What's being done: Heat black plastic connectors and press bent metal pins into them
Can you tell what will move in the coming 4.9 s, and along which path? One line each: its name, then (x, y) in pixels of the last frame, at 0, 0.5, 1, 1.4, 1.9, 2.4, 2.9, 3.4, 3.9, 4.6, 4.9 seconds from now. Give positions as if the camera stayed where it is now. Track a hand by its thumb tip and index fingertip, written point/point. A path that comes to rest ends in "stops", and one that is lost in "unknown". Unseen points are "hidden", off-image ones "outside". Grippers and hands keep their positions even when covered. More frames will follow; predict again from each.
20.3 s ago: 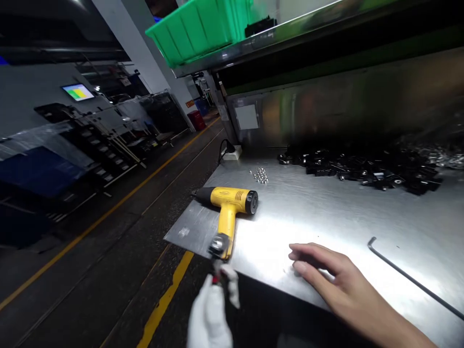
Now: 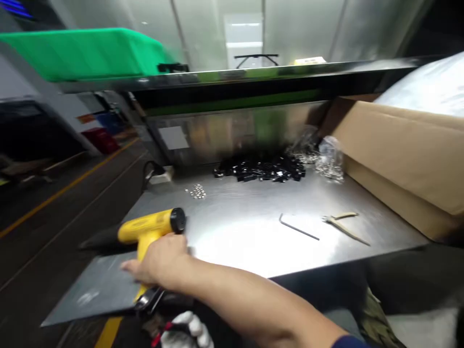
black pliers with red bands: hidden (237, 252) (256, 283) (252, 295) (251, 298) (249, 301) (253, 294) (257, 293) (262, 292) (257, 285) (256, 287)
black plastic connector: hidden (239, 229) (260, 259) (255, 269) (254, 272) (253, 276) (255, 273) (257, 270) (258, 268) stops
L-shaped hex key: (297, 229) (293, 229) (284, 245) (267, 262) (266, 268) (265, 276) (266, 281) (266, 287) (271, 287) (274, 277) (272, 273)

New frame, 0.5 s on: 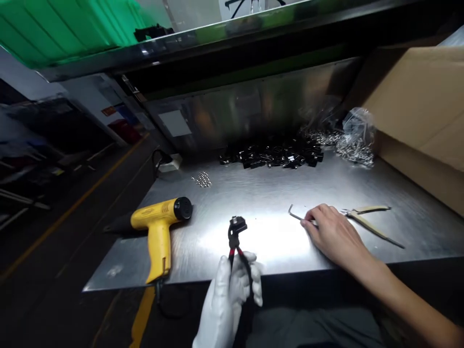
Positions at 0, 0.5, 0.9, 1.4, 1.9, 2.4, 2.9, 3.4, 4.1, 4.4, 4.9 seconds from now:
black pliers with red bands: (235, 249) (256, 279) (254, 288) (252, 290) (250, 293) (254, 288) (258, 287) (263, 287) (259, 280) stops
black plastic connector: (238, 224) (262, 254) (258, 262) (257, 264) (256, 267) (258, 265) (259, 264) (261, 262) stops
L-shaped hex key: (303, 219) (291, 238) (272, 254) (271, 259) (269, 267) (270, 273) (270, 278) (276, 278) (279, 269) (277, 264) (277, 260)
left hand: (226, 255)/(254, 258) (255, 275)/(265, 291) (248, 295)/(248, 288) (247, 291)/(249, 286) (247, 293)/(253, 293) (253, 290)/(256, 289) unknown
right hand: (305, 220)/(307, 220) (302, 230)/(288, 219) (283, 243)/(268, 230) (284, 243)/(268, 233) (282, 250)/(265, 239) (284, 255)/(266, 240) (281, 272)/(271, 239) (285, 274)/(274, 245) (289, 258)/(275, 241) (288, 253)/(273, 239) (288, 246)/(274, 240)

